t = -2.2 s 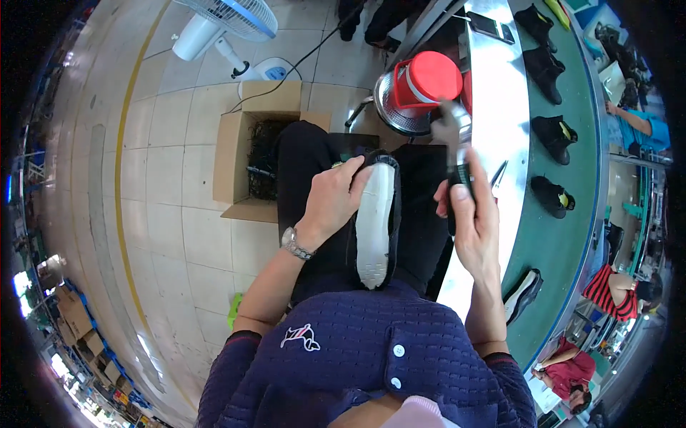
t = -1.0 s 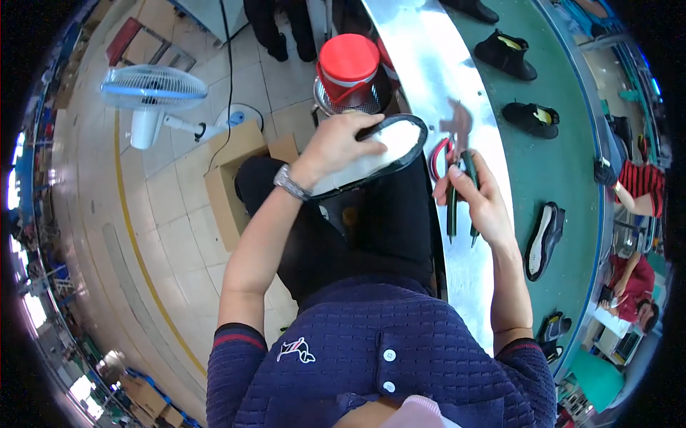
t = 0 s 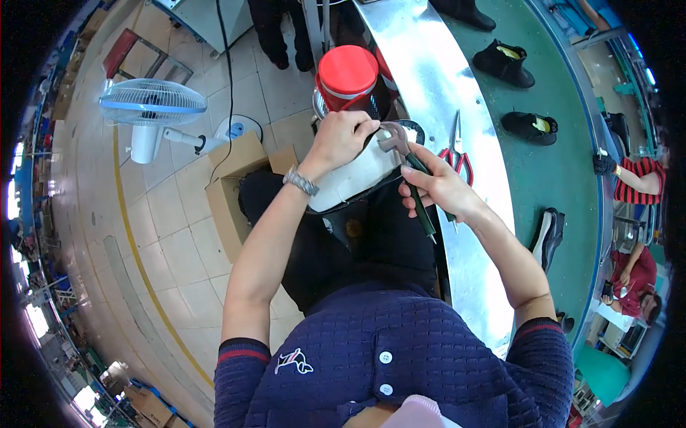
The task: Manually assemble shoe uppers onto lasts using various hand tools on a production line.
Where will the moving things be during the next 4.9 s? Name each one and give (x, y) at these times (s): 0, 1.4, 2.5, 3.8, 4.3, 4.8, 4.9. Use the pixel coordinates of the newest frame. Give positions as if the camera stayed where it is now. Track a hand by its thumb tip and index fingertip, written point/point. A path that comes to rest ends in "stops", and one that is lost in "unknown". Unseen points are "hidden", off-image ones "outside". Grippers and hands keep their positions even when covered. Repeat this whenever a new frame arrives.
green-handled lasting pliers: (411, 166) (409, 174) (415, 140) (405, 191) (394, 174) (387, 156) (380, 157)
left hand: (376, 125)/(370, 126) (387, 199)/(379, 161) (386, 189)/(373, 156) (360, 194)/(344, 150) (348, 193)/(344, 163) (351, 191)/(348, 166) (350, 192)/(347, 169)
right hand: (403, 170)/(397, 148) (435, 198)/(417, 161) (414, 163)/(413, 126) (398, 205)/(386, 175) (409, 193)/(393, 154) (401, 176)/(387, 131) (398, 181)/(381, 133)

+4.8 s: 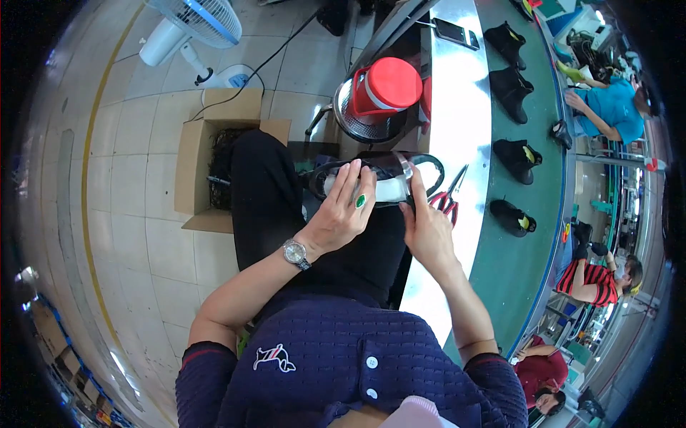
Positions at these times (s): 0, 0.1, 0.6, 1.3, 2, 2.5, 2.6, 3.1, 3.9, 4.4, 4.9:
green-handled lasting pliers: (408, 182) (404, 180) (377, 179) (371, 179) (325, 243) (318, 255) (318, 255) (323, 184) (302, 226) (323, 263) (309, 239)
black ankle boot on a last: (377, 180) (375, 180) (378, 178) (374, 185) (310, 223) (314, 226) stops
left hand: (358, 197)/(368, 174) (357, 198)/(366, 176) (360, 203)/(364, 180) (335, 207)/(334, 146) (281, 235)/(276, 222) (288, 234)/(300, 206) (300, 214)/(312, 192) (316, 217)/(314, 186) (315, 240)/(307, 189) (286, 234)/(305, 206) (303, 242)/(299, 205)
right hand: (411, 205)/(422, 161) (407, 208)/(418, 161) (385, 205)/(394, 158) (380, 201)/(384, 157) (341, 272)/(327, 228) (345, 276)/(314, 238) (344, 278)/(317, 240) (352, 209)/(320, 170) (329, 244)/(302, 201) (360, 265)/(304, 257) (352, 252)/(303, 224)

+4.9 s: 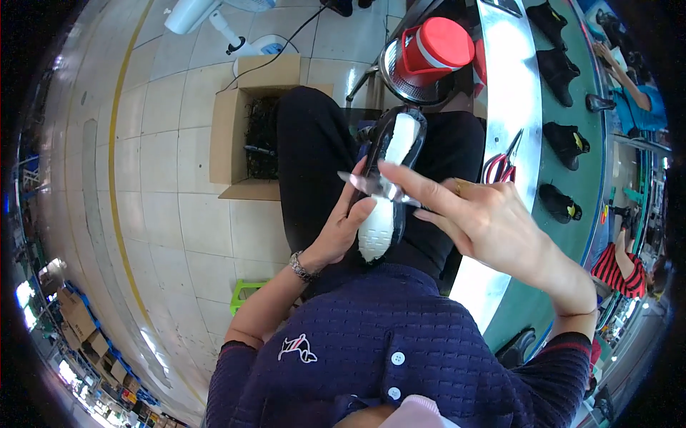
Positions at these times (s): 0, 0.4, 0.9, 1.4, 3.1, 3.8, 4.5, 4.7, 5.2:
green-handled lasting pliers: (391, 192) (370, 207) (348, 244) (367, 221) (475, 225) (436, 263) (497, 230) (493, 237) (493, 237)
black ankle boot on a last: (386, 184) (386, 183) (380, 178) (379, 180) (397, 178) (407, 220) (409, 190) (430, 191) (545, 244)
left hand: (373, 201)/(364, 162) (380, 221)/(360, 156) (369, 246)/(355, 160) (364, 244)/(366, 190) (396, 219)/(383, 142) (437, 213)/(414, 175) (432, 174)/(423, 164) (447, 150)/(445, 148) (464, 299)/(479, 288)
right hand: (435, 209)/(389, 174) (404, 222)/(369, 187) (404, 249)/(355, 222) (413, 231)/(359, 202) (478, 229)/(466, 220) (426, 257)/(419, 284) (489, 237)/(497, 227) (459, 247)/(488, 212) (538, 282)/(547, 273)

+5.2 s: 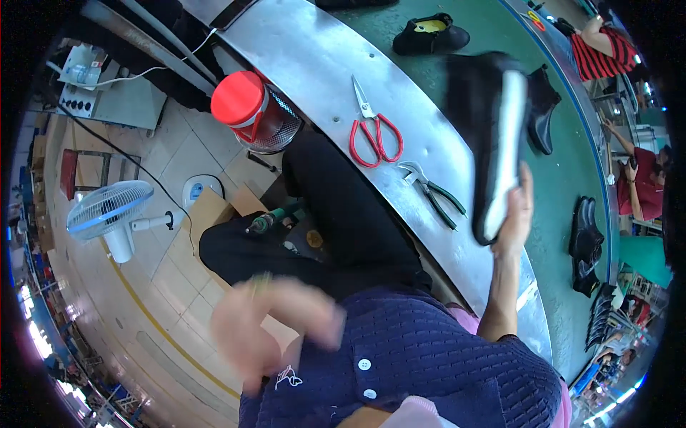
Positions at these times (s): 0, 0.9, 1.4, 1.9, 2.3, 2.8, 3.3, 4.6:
green-handled lasting pliers: (431, 190) (431, 190) (431, 190) (429, 176) (436, 192) (283, 236) (268, 223) (217, 222)
black ankle boot on a last: (489, 139) (542, 117) stops
black ankle boot on a last: (541, 107) (505, 102) (316, 231) (247, 264) (262, 283) (258, 269) (245, 269) (247, 268)
left hand: (256, 380)/(310, 347) outside (339, 259)/(310, 186) (293, 301)/(242, 261) (263, 281)/(262, 261) (259, 248)/(232, 229) (238, 237)/(231, 223) (232, 236)/(219, 229)
right hand: (508, 192)/(517, 165) (512, 94)/(510, 103) (323, 147)/(345, 168) (428, 184)/(434, 160) (433, 178)/(425, 177) (312, 258)/(288, 213) (287, 241)/(273, 206) (258, 230)/(209, 207)

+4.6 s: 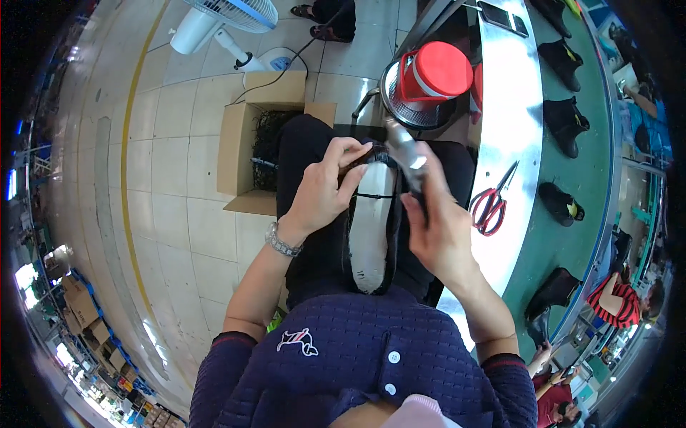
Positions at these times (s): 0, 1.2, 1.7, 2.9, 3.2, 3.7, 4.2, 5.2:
green-handled lasting pliers: (412, 169) (497, 252) (497, 252) (513, 229) (502, 242) (498, 223) (478, 182) (468, 183)
black ankle boot on a last: (372, 219) (374, 224) (375, 221) (390, 217) (429, 171) (434, 158) (421, 156) (424, 170)
red-handled scissors: (492, 203) (463, 253) (408, 273) (497, 186) stops
left hand: (360, 168)/(355, 148) (360, 188)/(355, 188) (362, 192)/(359, 191) (416, 242)/(432, 214) (450, 176)/(449, 145) (451, 128)/(431, 126) (453, 122)/(440, 123) (428, 194)/(445, 153)
right hand: (407, 200)/(412, 146) (455, 257)/(454, 242) (426, 283)/(397, 289) (491, 224)/(511, 221) (492, 249)/(508, 248) (490, 223)/(487, 199) (467, 174)/(456, 166) (467, 215)/(478, 174)

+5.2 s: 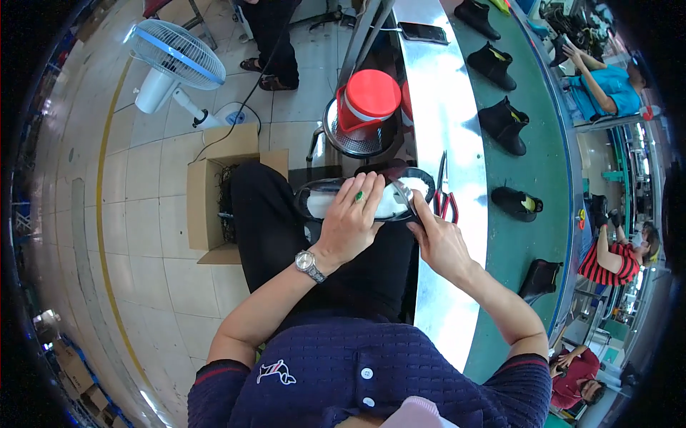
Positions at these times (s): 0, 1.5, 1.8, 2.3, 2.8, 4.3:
green-handled lasting pliers: (407, 198) (399, 177) (393, 212) (397, 212) (399, 171) (371, 147)
black ankle boot on a last: (364, 196) (364, 187) (368, 185) (367, 186) (356, 186) (351, 188)
left hand: (375, 217)/(380, 176) (379, 202)/(377, 175) (358, 179)/(360, 160) (351, 204)/(354, 172) (346, 203)/(350, 179) (328, 217)/(307, 146)
right hand: (416, 228)/(416, 187) (408, 198)/(411, 158) (395, 223)/(387, 196) (395, 229)/(393, 198) (402, 198)/(401, 148) (379, 176)/(377, 135)

